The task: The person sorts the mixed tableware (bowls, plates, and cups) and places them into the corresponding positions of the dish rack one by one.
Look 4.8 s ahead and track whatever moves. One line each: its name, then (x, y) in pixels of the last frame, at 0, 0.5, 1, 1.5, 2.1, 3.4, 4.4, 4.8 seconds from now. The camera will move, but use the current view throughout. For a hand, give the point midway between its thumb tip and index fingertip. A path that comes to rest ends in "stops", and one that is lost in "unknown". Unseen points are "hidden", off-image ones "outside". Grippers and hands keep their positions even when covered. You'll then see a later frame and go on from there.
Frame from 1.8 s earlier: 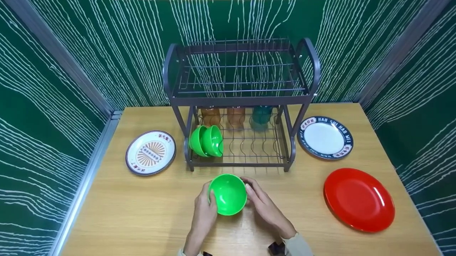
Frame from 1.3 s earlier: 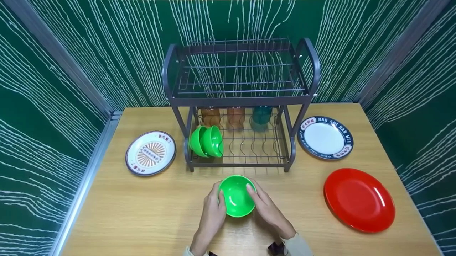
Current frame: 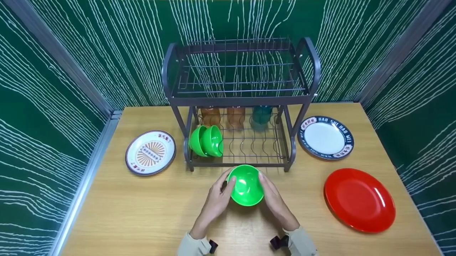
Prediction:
green plastic bowl: (246, 185) (243, 171) (236, 155) (233, 144) (231, 137) (229, 136) stops
left hand: (244, 171) (243, 157) (239, 142) (240, 131) (242, 125) (245, 127) (240, 128) (235, 125)
right hand: (268, 170) (267, 170) (266, 177) (268, 184) (270, 188) (274, 192) stops

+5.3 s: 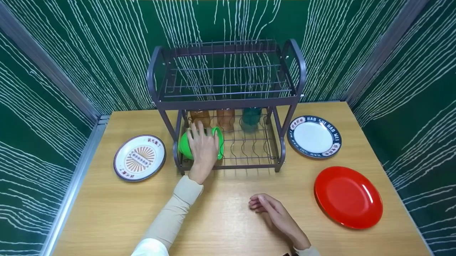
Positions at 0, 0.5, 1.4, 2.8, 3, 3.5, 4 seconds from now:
left hand: (222, 128) (223, 128) (230, 151) (248, 186) (252, 190) (259, 197) (266, 204)
right hand: (264, 197) (265, 198) (271, 198) (319, 188) (325, 188) (352, 190) (379, 192)

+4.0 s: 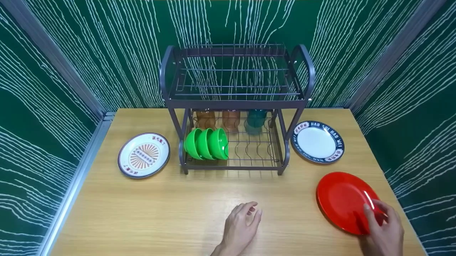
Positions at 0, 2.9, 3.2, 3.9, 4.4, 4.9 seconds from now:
red plate: (350, 203) (342, 197) (332, 196) (309, 196) (292, 196) (274, 195)
left hand: (268, 206) (257, 207) (254, 200) (249, 187) (253, 182) (255, 178)
right hand: (381, 199) (381, 196) (369, 191) (344, 185) (325, 180) (306, 176)

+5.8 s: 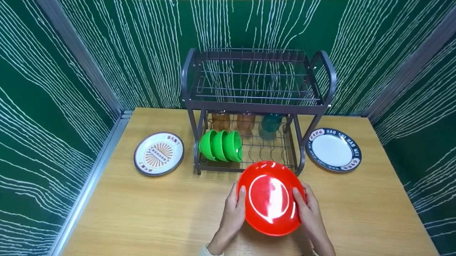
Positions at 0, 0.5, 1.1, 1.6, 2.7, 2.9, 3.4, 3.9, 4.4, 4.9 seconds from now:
red plate: (271, 198) (253, 189) (232, 162) (216, 137) (196, 51) (195, 42) (198, 32) (207, 34) (214, 43) (217, 49)
left hand: (253, 179) (239, 176) (215, 157) (200, 139) (180, 53) (179, 43) (187, 24) (201, 21) (214, 31) (218, 36)
right hand: (303, 182) (297, 186) (295, 197) (295, 201) (296, 205) stops

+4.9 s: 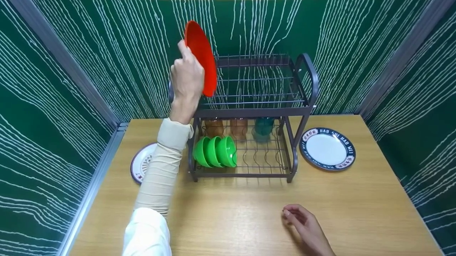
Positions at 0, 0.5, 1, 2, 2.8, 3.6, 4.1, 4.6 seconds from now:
left hand: (202, 46) (200, 45) (195, 54) (218, 126) (242, 174) (249, 199) (251, 207) (247, 212)
right hand: (294, 208) (293, 210) (297, 207) (342, 182) (352, 165) (356, 160) (357, 160) (368, 159)

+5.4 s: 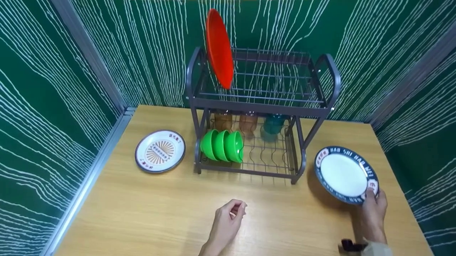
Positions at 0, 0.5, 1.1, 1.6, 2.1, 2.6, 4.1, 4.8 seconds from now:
white plate with blue lettered rim: (346, 175) (337, 185) (324, 198) (306, 203) (292, 204) (282, 201) (257, 143) (249, 88)
left hand: (256, 204) (256, 201) (273, 192) (276, 182) (272, 178) (265, 176) (239, 130) (228, 79)

